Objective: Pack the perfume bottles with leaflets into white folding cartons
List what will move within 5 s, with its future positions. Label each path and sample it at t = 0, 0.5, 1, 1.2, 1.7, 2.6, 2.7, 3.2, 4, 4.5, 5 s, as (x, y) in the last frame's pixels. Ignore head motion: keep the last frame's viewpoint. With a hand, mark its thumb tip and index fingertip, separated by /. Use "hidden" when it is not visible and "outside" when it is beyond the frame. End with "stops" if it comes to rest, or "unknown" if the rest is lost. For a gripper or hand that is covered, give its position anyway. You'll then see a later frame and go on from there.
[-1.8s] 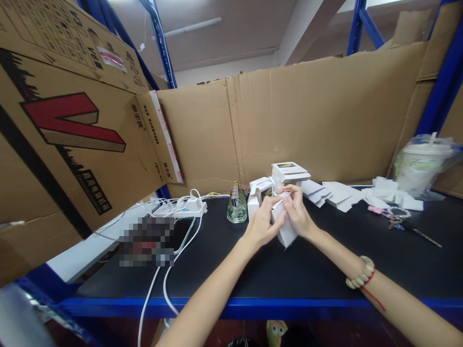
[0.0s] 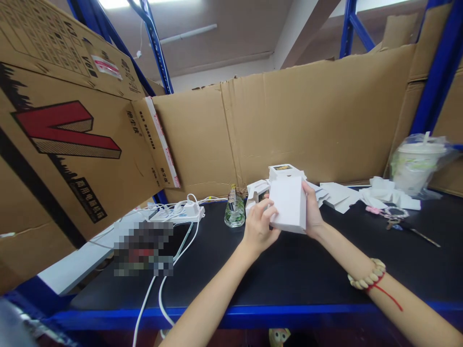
white folded cardboard liner: (288, 203) (284, 201) (289, 193) (288, 196) (289, 198) (285, 180) (285, 179) (274, 189) (284, 193) (283, 194) (280, 194)
white carton with green picture: (252, 202) (256, 204) (259, 205) (261, 213) (270, 225) (272, 219) (273, 219) (272, 220) (266, 211) stops
left hand: (272, 219)/(278, 211) (272, 215)/(271, 203) (262, 209)/(251, 191) (259, 205)/(249, 192) (261, 204)/(255, 197) (276, 215)/(260, 197) (276, 215)/(259, 198) (274, 212)/(255, 195) (273, 213)/(264, 197) (275, 215)/(264, 201) (276, 216)/(264, 204)
right hand: (298, 180)/(275, 188) (278, 198)/(276, 189) (292, 189)/(293, 188) (290, 186)/(291, 186) (312, 177)/(289, 182) (300, 177)/(297, 170) (299, 178)/(299, 167) (290, 189)/(287, 178) (278, 195)/(301, 168) (281, 193)/(297, 171) (274, 199)/(288, 173)

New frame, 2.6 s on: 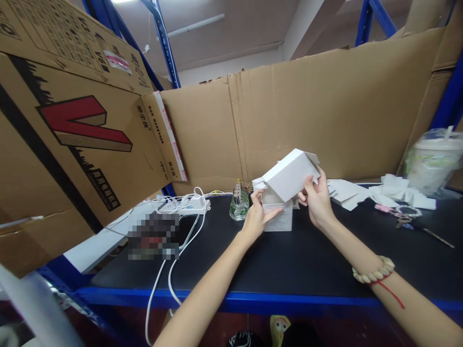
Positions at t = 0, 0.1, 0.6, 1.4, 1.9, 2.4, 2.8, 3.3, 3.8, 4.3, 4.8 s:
white folded cardboard liner: (291, 174) (291, 174) (280, 184) (290, 188) (289, 189) (286, 189) hidden hidden hidden hidden hidden
white carton with green picture: (277, 213) (277, 213) (277, 214) (271, 205) (272, 206) (273, 206) (273, 209) (274, 210) (272, 211) stops
left hand: (280, 210)/(265, 192) (280, 209)/(264, 193) (278, 207)/(260, 190) (278, 207)/(269, 192) (280, 209)/(269, 195) (281, 211)/(269, 198) (266, 199)/(258, 193) (261, 197)/(263, 194) (258, 197)/(264, 194) (258, 197)/(259, 196) (257, 196)/(254, 206)
right hand: (306, 172)/(304, 165) (306, 173)/(306, 162) (296, 183)/(293, 172) (284, 190)/(308, 163) (286, 188)/(304, 166) (280, 193)/(295, 168) (276, 198)/(273, 185) (276, 198)/(271, 194) (273, 201)/(270, 190) (272, 204)/(277, 198) (270, 209)/(280, 200)

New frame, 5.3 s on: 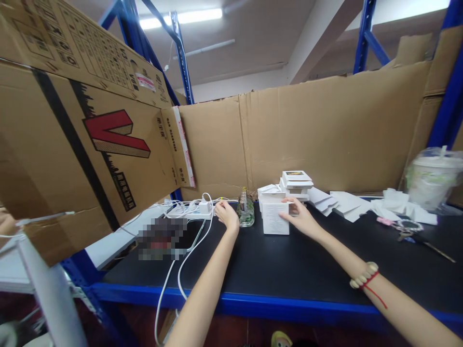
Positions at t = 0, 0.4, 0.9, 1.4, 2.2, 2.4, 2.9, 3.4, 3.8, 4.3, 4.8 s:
white carton with green picture: (275, 216) (303, 214) (287, 223) (274, 213) (271, 219) (271, 218) stops
glass perfume bottle with gold top: (245, 213) (245, 213) (249, 212) (250, 211) (265, 201) (264, 201) (261, 201) hidden hidden hidden hidden
left hand: (224, 202)/(229, 203) (228, 204)/(236, 204) (249, 205)/(246, 206) (253, 219)/(246, 207) (272, 204)/(256, 196) (273, 205)/(260, 196) (270, 205)/(259, 190) (271, 207)/(273, 199) (267, 206)/(270, 207) (255, 201)/(258, 197) (254, 202)/(259, 195)
right hand: (278, 212)/(281, 204) (296, 193)/(280, 195) (285, 195)/(280, 203) (276, 213)/(279, 200) (272, 219)/(269, 207) (272, 221)/(266, 209) (273, 220)/(266, 207) (272, 219)/(266, 208) (272, 219)/(267, 208) (276, 215)/(276, 194) (277, 214)/(277, 200)

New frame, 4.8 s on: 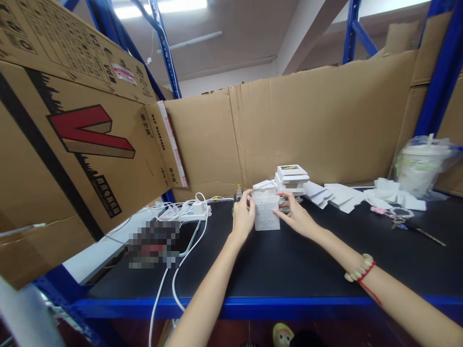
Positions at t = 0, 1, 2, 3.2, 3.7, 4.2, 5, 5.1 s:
white carton with green picture: (267, 212) (268, 215) (270, 214) (272, 214) (273, 215) (272, 215) (277, 218) (278, 216)
left hand: (250, 200)/(255, 192) (264, 205)/(264, 201) (264, 205)/(266, 207) (270, 208)/(269, 205) (271, 207)/(269, 203) (260, 199)/(260, 196) (277, 220)/(272, 198) (275, 224)/(266, 196)
right hand: (274, 210)/(274, 196) (274, 209)/(266, 200) (276, 204)/(270, 199) (276, 199)/(268, 200) (278, 199)/(270, 202) (276, 204)/(271, 202) stops

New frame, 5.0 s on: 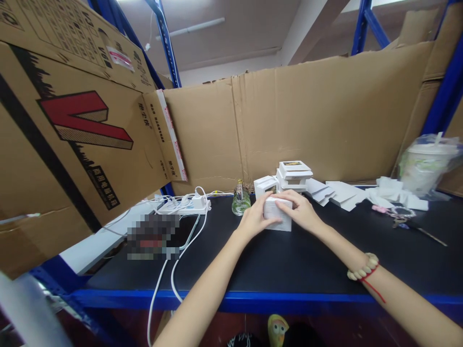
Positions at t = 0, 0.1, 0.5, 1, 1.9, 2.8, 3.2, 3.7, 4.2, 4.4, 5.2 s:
white carton with green picture: (278, 214) (278, 212) (280, 208) (269, 202) (269, 196) stops
left hand: (278, 217)/(273, 194) (276, 220)/(268, 192) (289, 231)/(274, 202) (264, 212)/(254, 192) (263, 216)/(269, 210) (267, 214)/(271, 214) (269, 212)/(259, 192) (270, 213)/(257, 196) (270, 215)/(258, 194) (269, 215)/(260, 193) (256, 202)/(259, 201)
right hand: (275, 202)/(270, 199) (276, 201)/(273, 195) (275, 202)/(274, 189) (274, 214)/(270, 202) (275, 224)/(268, 212) (278, 220)/(271, 220) (285, 204)/(277, 201) (277, 216)/(269, 205) (277, 217)/(268, 206) (276, 218)/(268, 208) (306, 187)/(300, 171)

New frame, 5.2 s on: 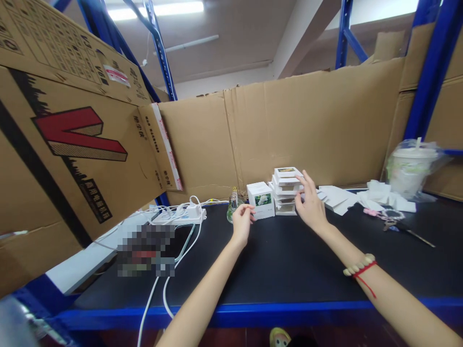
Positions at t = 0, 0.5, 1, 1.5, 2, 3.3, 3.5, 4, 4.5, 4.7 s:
white carton with yellow picture: (288, 174) (289, 175) (261, 186) (246, 202) (256, 211) (260, 202) (259, 200) (252, 203) (253, 195) (253, 196)
left hand: (250, 210)/(253, 209) (253, 211)/(255, 213) (245, 192)/(243, 192) (226, 193)/(228, 196) (235, 196)/(241, 197) (250, 194)/(252, 199) (248, 194)/(246, 195) (239, 193)/(238, 194) (247, 191)/(253, 194) (246, 191)/(253, 194)
right hand: (298, 194)/(291, 177) (294, 192)/(290, 182) (290, 201)/(286, 204) (275, 206)/(273, 201) (272, 206)/(262, 197) (272, 204)/(264, 189) (269, 208)/(267, 189) (264, 217)/(261, 191) (267, 208)/(266, 188) (267, 208)/(266, 188)

